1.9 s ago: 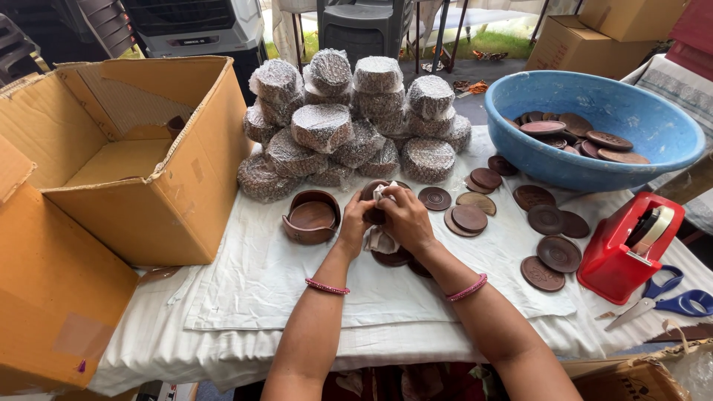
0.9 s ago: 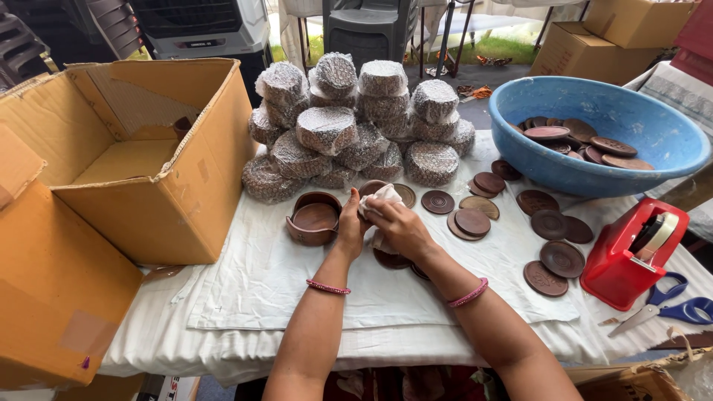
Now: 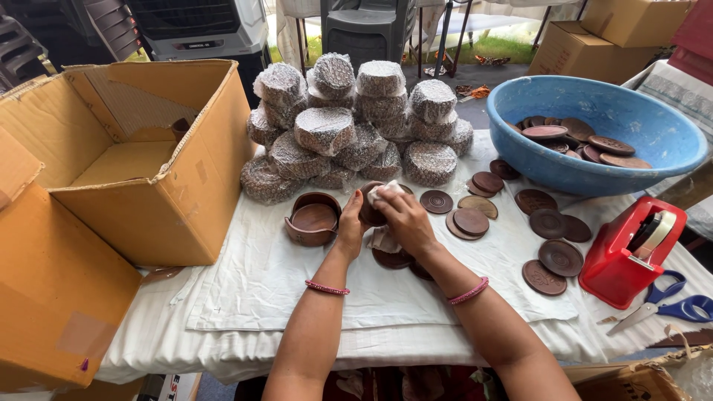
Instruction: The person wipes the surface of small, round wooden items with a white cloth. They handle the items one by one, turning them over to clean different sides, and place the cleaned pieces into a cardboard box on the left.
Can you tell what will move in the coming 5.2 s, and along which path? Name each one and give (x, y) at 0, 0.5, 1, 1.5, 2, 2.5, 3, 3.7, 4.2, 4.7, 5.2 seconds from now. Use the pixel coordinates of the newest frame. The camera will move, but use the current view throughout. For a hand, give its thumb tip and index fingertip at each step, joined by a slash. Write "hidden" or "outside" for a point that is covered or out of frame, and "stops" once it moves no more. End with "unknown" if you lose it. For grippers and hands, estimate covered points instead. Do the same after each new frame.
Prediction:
white wiping cloth: (384, 209) (381, 213) (382, 214) (389, 221) (383, 223) (380, 224) (381, 222) (373, 219) (378, 219) (389, 219) (380, 209)
left hand: (358, 193)/(372, 187) (364, 192)/(373, 187) (364, 193)/(370, 186) (362, 193)/(371, 185) (356, 190)/(374, 185) (355, 191)/(367, 181) (353, 187)/(371, 177) (340, 187)/(358, 174) (356, 189)/(375, 182) (352, 189)/(372, 182) (358, 190)/(374, 184)
right hand: (386, 213)/(377, 198) (370, 221)/(370, 203) (380, 213)/(376, 204) (393, 195)/(393, 190) (389, 199)/(391, 191) (389, 213)/(380, 198) (387, 206)/(378, 193) (378, 222)/(371, 208) (377, 214)/(368, 198) (395, 204)/(386, 190) (377, 221)/(374, 194)

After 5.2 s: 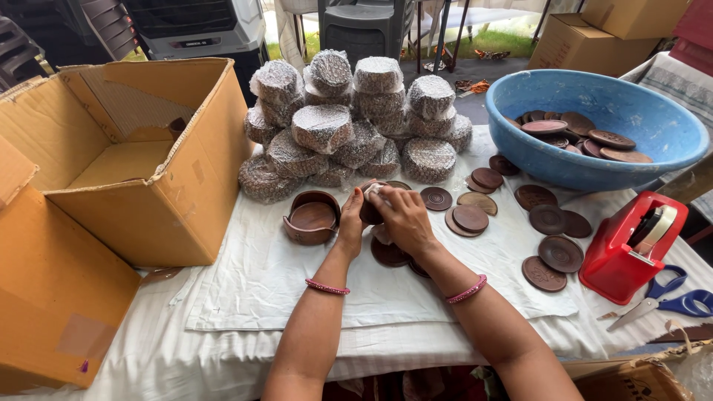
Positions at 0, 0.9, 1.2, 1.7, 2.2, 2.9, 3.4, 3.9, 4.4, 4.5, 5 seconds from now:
left hand: (356, 189)/(372, 182) (354, 187)/(370, 178) (358, 189)/(372, 183) (359, 188)/(375, 180) (349, 189)/(369, 185) (341, 187)/(355, 181) (346, 188)/(359, 183) (353, 190)/(364, 187) (353, 191)/(365, 189) (352, 191)/(365, 189) (354, 191)/(370, 184)
right hand: (375, 219)/(372, 192) (379, 225)/(369, 206) (377, 216)/(371, 193) (387, 204)/(380, 183) (376, 217)/(366, 195) (387, 206)/(380, 194) (371, 228)/(360, 217) (381, 215)/(377, 197) (379, 219)/(374, 198) (377, 222)/(373, 199) (379, 211)/(374, 187)

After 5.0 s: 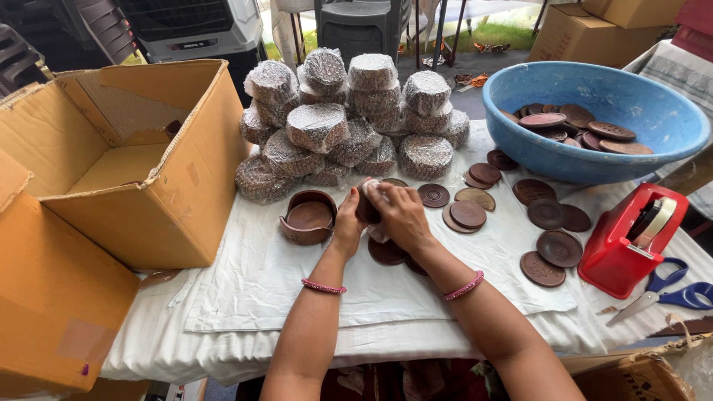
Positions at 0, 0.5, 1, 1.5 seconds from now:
left hand: (351, 188)/(367, 181) (341, 185)/(357, 173) (349, 185)/(365, 173) (338, 186)/(352, 174)
right hand: (376, 208)/(370, 184) (367, 223)/(355, 200) (383, 200)/(378, 180) (374, 227)/(367, 214)

